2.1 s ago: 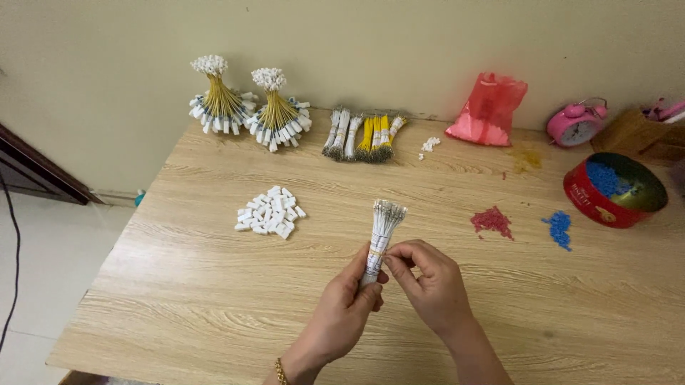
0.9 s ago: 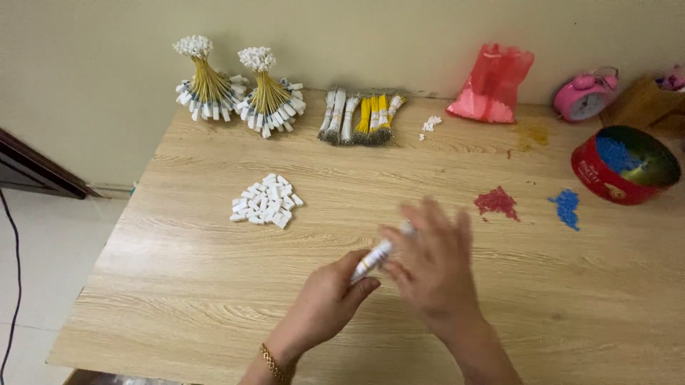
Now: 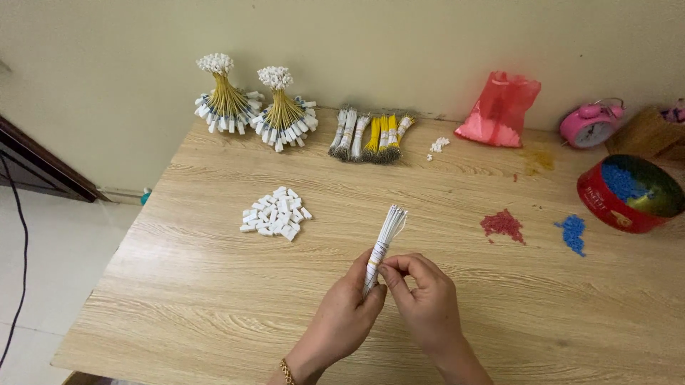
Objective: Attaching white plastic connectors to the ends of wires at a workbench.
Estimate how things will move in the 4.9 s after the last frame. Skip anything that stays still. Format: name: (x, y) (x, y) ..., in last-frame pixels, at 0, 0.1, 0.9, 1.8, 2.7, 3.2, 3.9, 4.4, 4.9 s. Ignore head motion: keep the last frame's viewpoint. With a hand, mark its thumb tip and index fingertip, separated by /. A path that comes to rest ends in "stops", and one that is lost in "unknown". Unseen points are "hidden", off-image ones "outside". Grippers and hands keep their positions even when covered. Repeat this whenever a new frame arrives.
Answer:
bundle of white wires: (381, 248) (381, 248) (356, 240) (377, 246) (385, 244) (387, 242) (364, 250) (345, 233) (392, 272)
printed paper wrapper: (376, 260) (376, 260) (353, 251) (373, 258) (380, 257) (380, 254) (361, 254) (343, 237) (383, 278)
left hand: (380, 287)/(379, 246) (383, 288)/(385, 253) (362, 266)/(365, 259) (378, 283)/(373, 243) (383, 278)/(378, 246) (375, 275)/(372, 239) (357, 272)/(373, 253) (346, 253)/(346, 228) (373, 306)/(385, 270)
right hand: (383, 270)/(386, 267) (384, 269)/(386, 266) (435, 251)/(433, 257) (376, 274)/(383, 265) (398, 267)/(400, 271) (409, 274)/(405, 272) (405, 236)/(414, 256) (369, 263)/(373, 260) (418, 204)/(414, 206)

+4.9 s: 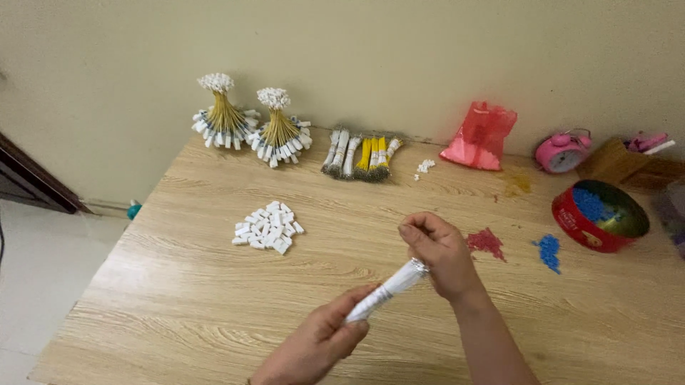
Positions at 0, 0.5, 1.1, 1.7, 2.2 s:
bundle of white wires: (383, 293) (364, 272) (391, 304) (351, 270) hidden
printed paper wrapper: (375, 299) (361, 277) (383, 310) (349, 275) hidden
left hand: (365, 326)/(377, 291) (358, 291)/(366, 265) (372, 334)/(385, 299) (356, 294)/(358, 270) unknown
right hand: (408, 229)/(405, 230) (374, 280)/(374, 269) (416, 245)/(409, 248) (389, 293)/(391, 289) (447, 212)/(444, 215)

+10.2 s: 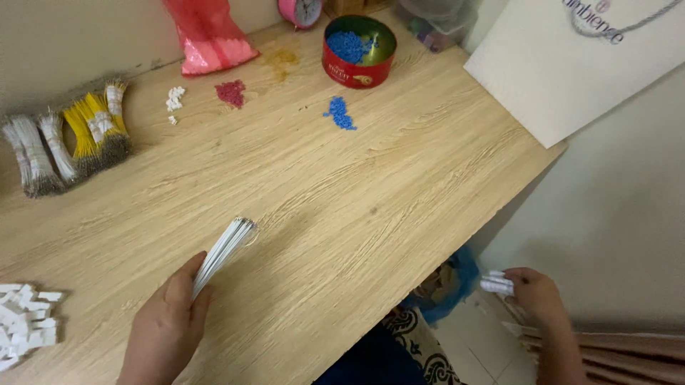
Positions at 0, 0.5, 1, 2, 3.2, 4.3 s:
bundle of white wires: (217, 258) (208, 259) (204, 253) (199, 270) (213, 286) (213, 286)
printed paper wrapper: (497, 283) (460, 274) hidden hidden hidden hidden
small bunch of white wires: hidden hidden hidden hidden (183, 226) (202, 230)
left hand: (210, 292)/(198, 258) (205, 295)/(191, 256) (197, 276)/(187, 252) (37, 281)/(27, 268) (130, 256)/(139, 246) (130, 272)/(144, 249)
right hand: (512, 277)/(505, 274) (480, 276)/(491, 261) (239, 269)/(214, 226) (196, 269)/(193, 249) (174, 241)/(178, 239) (190, 244)/(194, 243)

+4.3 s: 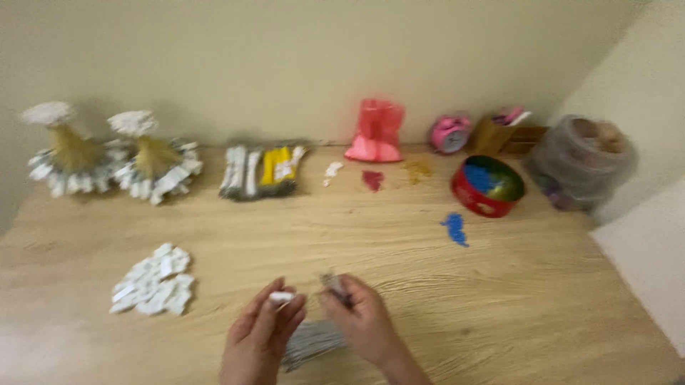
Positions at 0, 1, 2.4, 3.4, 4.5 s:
small bunch of white wires: (337, 290) (324, 294) (361, 242) (331, 286) (326, 301)
white plastic connector: (281, 296) (281, 300) (258, 277) stops
left hand: (270, 299)/(282, 285) (269, 300)/(283, 285) (260, 286)/(244, 265) (209, 271)/(204, 270) (274, 299)/(290, 299)
right hand: (325, 297)/(326, 298) (307, 306)/(310, 298) (357, 253)/(355, 239) (316, 300)/(317, 297) (309, 312)/(308, 308)

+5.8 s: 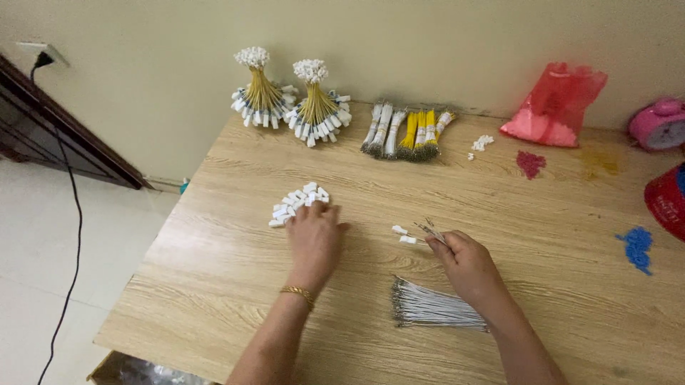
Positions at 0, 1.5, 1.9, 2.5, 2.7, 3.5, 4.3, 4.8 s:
small bunch of white wires: (437, 236) (455, 250) (441, 252) (436, 257) (435, 258) (449, 222) (452, 247) (440, 252)
white plastic connector: hidden (410, 246) (406, 245) (411, 253) (410, 252) (385, 238) hidden hidden
left hand: (347, 225)/(336, 207) (399, 241)/(407, 239) (394, 240)/(405, 238) (399, 247)/(410, 241) (401, 246)/(409, 242) (327, 218)/(320, 215) (395, 235)/(404, 226) (402, 246)/(407, 234)
right hand: (432, 243)/(429, 242) (438, 251)/(434, 244) (429, 258)/(429, 255) (424, 263)/(424, 266) (420, 262)/(425, 265) (445, 230)/(446, 222) (435, 250)/(433, 248) (424, 255)/(423, 251)

